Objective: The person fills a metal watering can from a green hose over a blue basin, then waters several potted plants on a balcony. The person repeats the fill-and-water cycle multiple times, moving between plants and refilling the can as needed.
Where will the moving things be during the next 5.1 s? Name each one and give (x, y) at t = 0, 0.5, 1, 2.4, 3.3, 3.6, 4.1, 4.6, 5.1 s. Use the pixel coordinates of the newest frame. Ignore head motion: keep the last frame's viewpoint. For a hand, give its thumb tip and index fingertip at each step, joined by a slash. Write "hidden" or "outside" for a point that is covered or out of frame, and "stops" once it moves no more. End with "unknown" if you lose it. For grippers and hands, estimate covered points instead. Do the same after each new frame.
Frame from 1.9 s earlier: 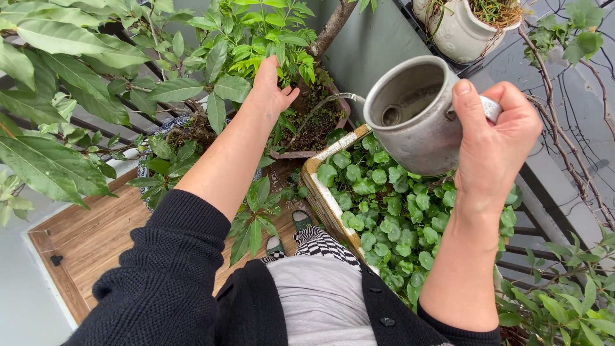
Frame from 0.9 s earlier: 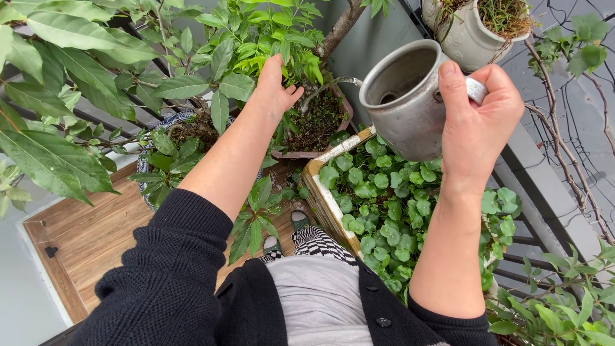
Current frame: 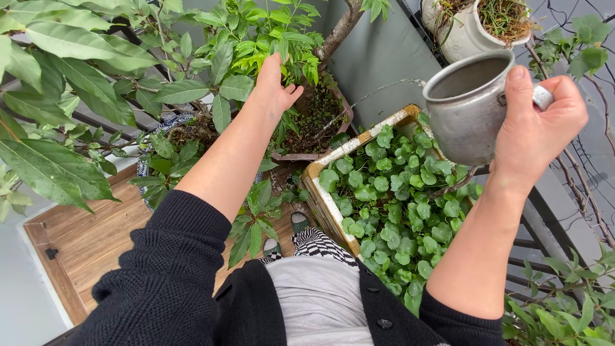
metal watering can: (469, 110) (471, 57) (468, 57) (356, 51) (411, 90) (467, 196) outside outside outside
left hand: (285, 61)/(279, 62) (283, 60)/(276, 60) (277, 62)/(271, 64) (303, 62)/(300, 63) (363, 104)/(362, 108) (400, 175)/(401, 181) outside outside outside
right hand: (518, 65)/(532, 107) (518, 8)/(531, 43) (508, 7)/(526, 40) (339, 32)/(367, 40) (373, 126)/(386, 143) (424, 235)/(430, 259) outside outside outside

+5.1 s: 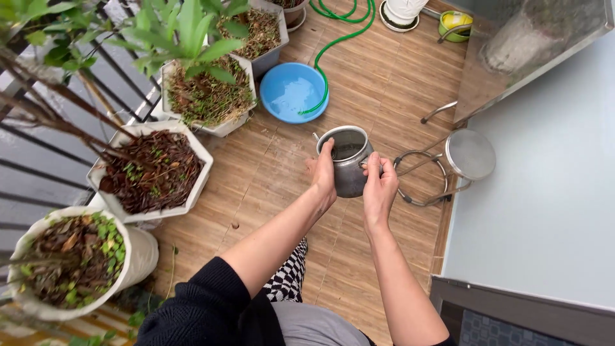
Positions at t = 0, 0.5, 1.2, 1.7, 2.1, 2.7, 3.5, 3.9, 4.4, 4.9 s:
metal watering can: (346, 161) (342, 38) (315, 15) (282, 69) (274, 79) (275, 89) (280, 99) stops
green garden hose: (344, 37) (344, 37) (344, 37) (344, 37) (316, 49) (315, 63) (269, 57) (266, 68) (259, 72) (262, 75)
left hand: (337, 137)/(316, 157) (339, 27)/(336, 66) (317, 31)/(323, 41) (290, 72)/(295, 78) (277, 85)/(281, 90) (274, 94)/(277, 100) (277, 102)/(280, 107) (274, 102)/(276, 107) (274, 102)/(274, 107) (274, 103)/(272, 110)
right hand: (375, 153)/(365, 164) (358, 35)/(352, 44) (341, 16)/(335, 17) (322, 64)/(320, 64) (319, 100)/(313, 99) (312, 85)/(309, 85) (304, 60)/(299, 57) (299, 67)/(294, 64) stops

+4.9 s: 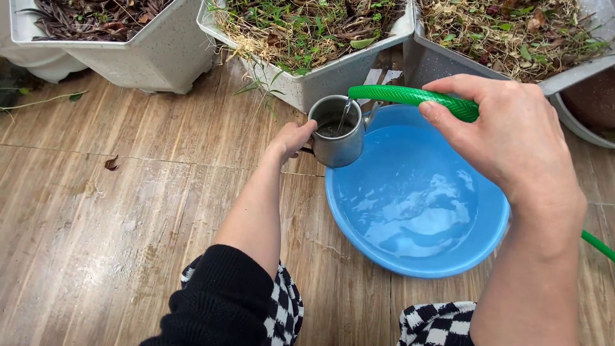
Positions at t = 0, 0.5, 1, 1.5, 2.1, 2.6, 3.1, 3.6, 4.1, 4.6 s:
green garden hose: (415, 96) (421, 96) (419, 97) (425, 96) (428, 92) (430, 91) (427, 94) (426, 92) (429, 92) (431, 90)
right hand: (427, 107)/(431, 94) (429, 110)/(437, 95) (426, 110)/(434, 95) (434, 112)/(441, 98) (440, 107)/(446, 94) (443, 106)/(450, 93) stops

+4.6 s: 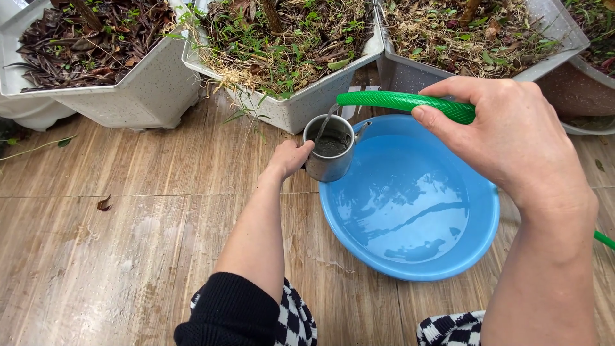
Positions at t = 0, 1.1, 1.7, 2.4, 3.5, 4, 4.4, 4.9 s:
green garden hose: (406, 101) (404, 104) (405, 103) (401, 100) (471, 171) (480, 164) (398, 117) (378, 121)
right hand: (419, 112)/(423, 103) (418, 114)/(423, 104) (418, 113)/(421, 104) (413, 111)/(421, 90) (375, 158)/(365, 144) (382, 144)/(372, 130) (414, 128)/(402, 109) (390, 131)/(384, 115)

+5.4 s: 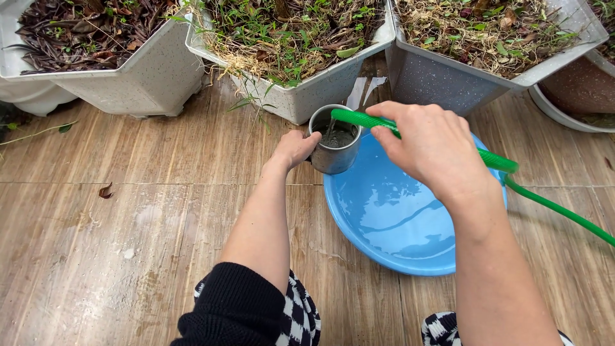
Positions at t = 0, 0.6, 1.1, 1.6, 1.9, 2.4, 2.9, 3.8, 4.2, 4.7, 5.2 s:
green garden hose: (373, 121) (386, 106) (379, 118) (382, 113) (385, 110) (377, 114) (384, 97) (392, 95) (390, 109) (387, 107) (390, 103)
right hand: (378, 133)/(372, 112) (396, 118)/(393, 97) (392, 129)/(382, 110) (395, 125)/(389, 104) (398, 121)/(393, 104) (388, 128)/(385, 108) (396, 110)/(395, 90) (408, 107)/(404, 88) (406, 118)/(397, 102) (404, 118)/(395, 101) (406, 116)/(399, 96)

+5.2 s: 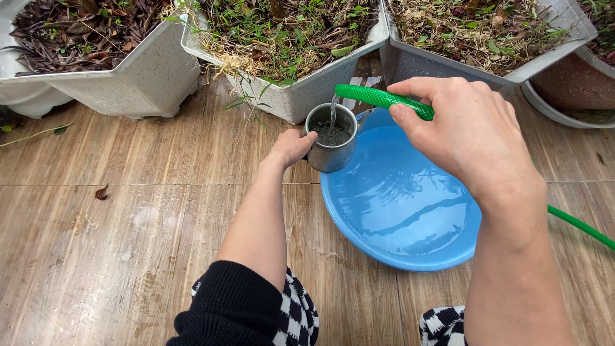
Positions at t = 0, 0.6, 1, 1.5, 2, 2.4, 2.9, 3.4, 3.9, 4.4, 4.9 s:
green garden hose: (382, 98) (385, 96) (385, 97) (385, 99) (400, 111) (407, 109) (407, 109) (406, 109) (405, 103) stops
right hand: (398, 110)/(392, 92) (400, 108)/(394, 88) (400, 109)/(393, 90) (400, 110)/(393, 91) (416, 121)/(405, 107) (425, 118)/(414, 107) (421, 116)/(413, 106) (420, 117)/(413, 103) (422, 114)/(415, 96) (423, 110)/(412, 92) (419, 110)/(409, 92)

